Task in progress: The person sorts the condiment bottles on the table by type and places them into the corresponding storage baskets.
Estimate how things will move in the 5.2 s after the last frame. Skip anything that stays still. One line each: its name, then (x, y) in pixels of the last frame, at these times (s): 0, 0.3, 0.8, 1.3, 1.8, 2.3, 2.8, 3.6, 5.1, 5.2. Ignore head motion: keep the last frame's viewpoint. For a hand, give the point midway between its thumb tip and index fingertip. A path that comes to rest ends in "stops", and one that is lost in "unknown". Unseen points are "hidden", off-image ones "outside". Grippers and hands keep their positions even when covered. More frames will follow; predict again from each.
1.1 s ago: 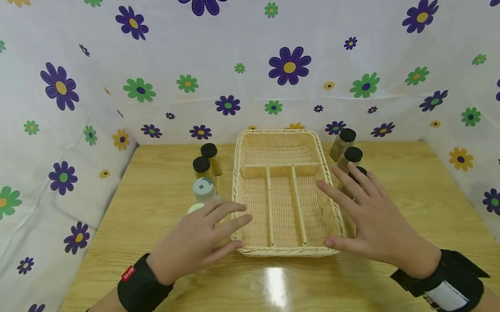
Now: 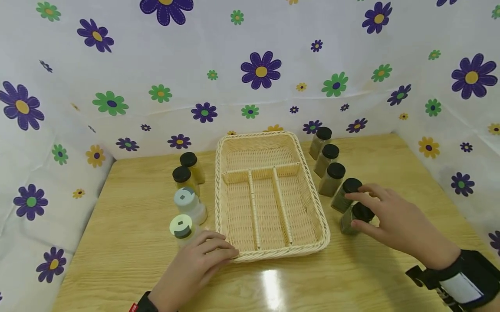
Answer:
black-lidded jar of green herbs: (355, 219) (354, 219) (354, 219) (352, 222) (348, 210) (330, 199) (296, 192) (241, 181) (237, 188) (237, 188)
right hand: (334, 208) (334, 207) (336, 211) (335, 212) (331, 202) (313, 190) (281, 182) (227, 170) (221, 179) (220, 179)

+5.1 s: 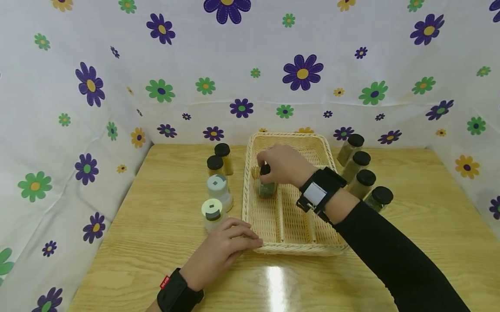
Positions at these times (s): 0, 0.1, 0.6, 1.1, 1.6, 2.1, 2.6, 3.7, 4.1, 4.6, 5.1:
black-lidded jar of green herbs: (379, 199) (379, 199) (379, 199) (379, 199) (381, 196) (380, 201) (381, 201) (336, 190) (304, 191) (277, 201) (271, 209)
right hand: (253, 172) (252, 172) (267, 171) (349, 172) (358, 189) (357, 193) (360, 191) (318, 180) (289, 178) (261, 185) (255, 194)

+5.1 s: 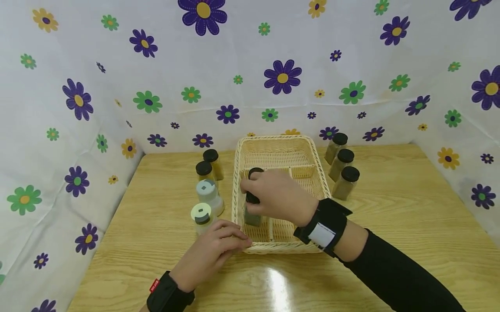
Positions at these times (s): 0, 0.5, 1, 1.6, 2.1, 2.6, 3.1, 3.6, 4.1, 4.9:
black-lidded jar of green herbs: (253, 209) (254, 214) (256, 216) stops
right hand: (241, 196) (241, 201) (242, 204) (244, 205) (289, 182) (324, 172) (326, 173) (326, 172) (328, 173) (324, 167)

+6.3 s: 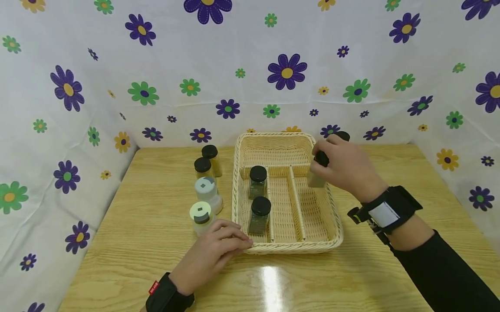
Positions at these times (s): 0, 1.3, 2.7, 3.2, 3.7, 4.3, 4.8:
black-lidded jar of brown spice: (318, 170) (282, 170) (279, 176) stops
right hand: (303, 159) (268, 162) (265, 168) (276, 165) (307, 167) (326, 158) (325, 155)

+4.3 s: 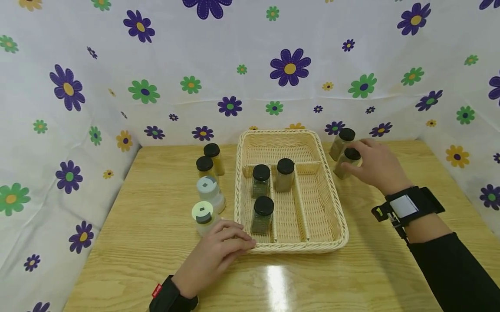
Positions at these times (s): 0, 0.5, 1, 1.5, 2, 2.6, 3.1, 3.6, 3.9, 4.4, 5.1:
black-lidded jar of brown spice: (347, 163) (346, 162) (345, 163) (346, 164) (350, 167) (337, 171) (309, 186) (289, 201) (286, 208) (287, 216) (288, 221)
right hand: (331, 156) (330, 153) (330, 153) (332, 157) (335, 160) (321, 164) (297, 177) (277, 192) (273, 199) (274, 205) (271, 211)

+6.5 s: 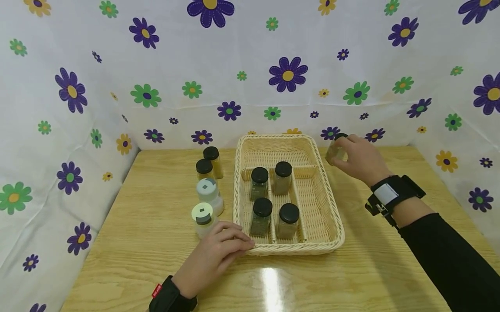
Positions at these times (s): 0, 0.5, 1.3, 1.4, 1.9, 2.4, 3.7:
right hand: (320, 154) (320, 146) (320, 139) (321, 139) (321, 141) (321, 145) (321, 153)

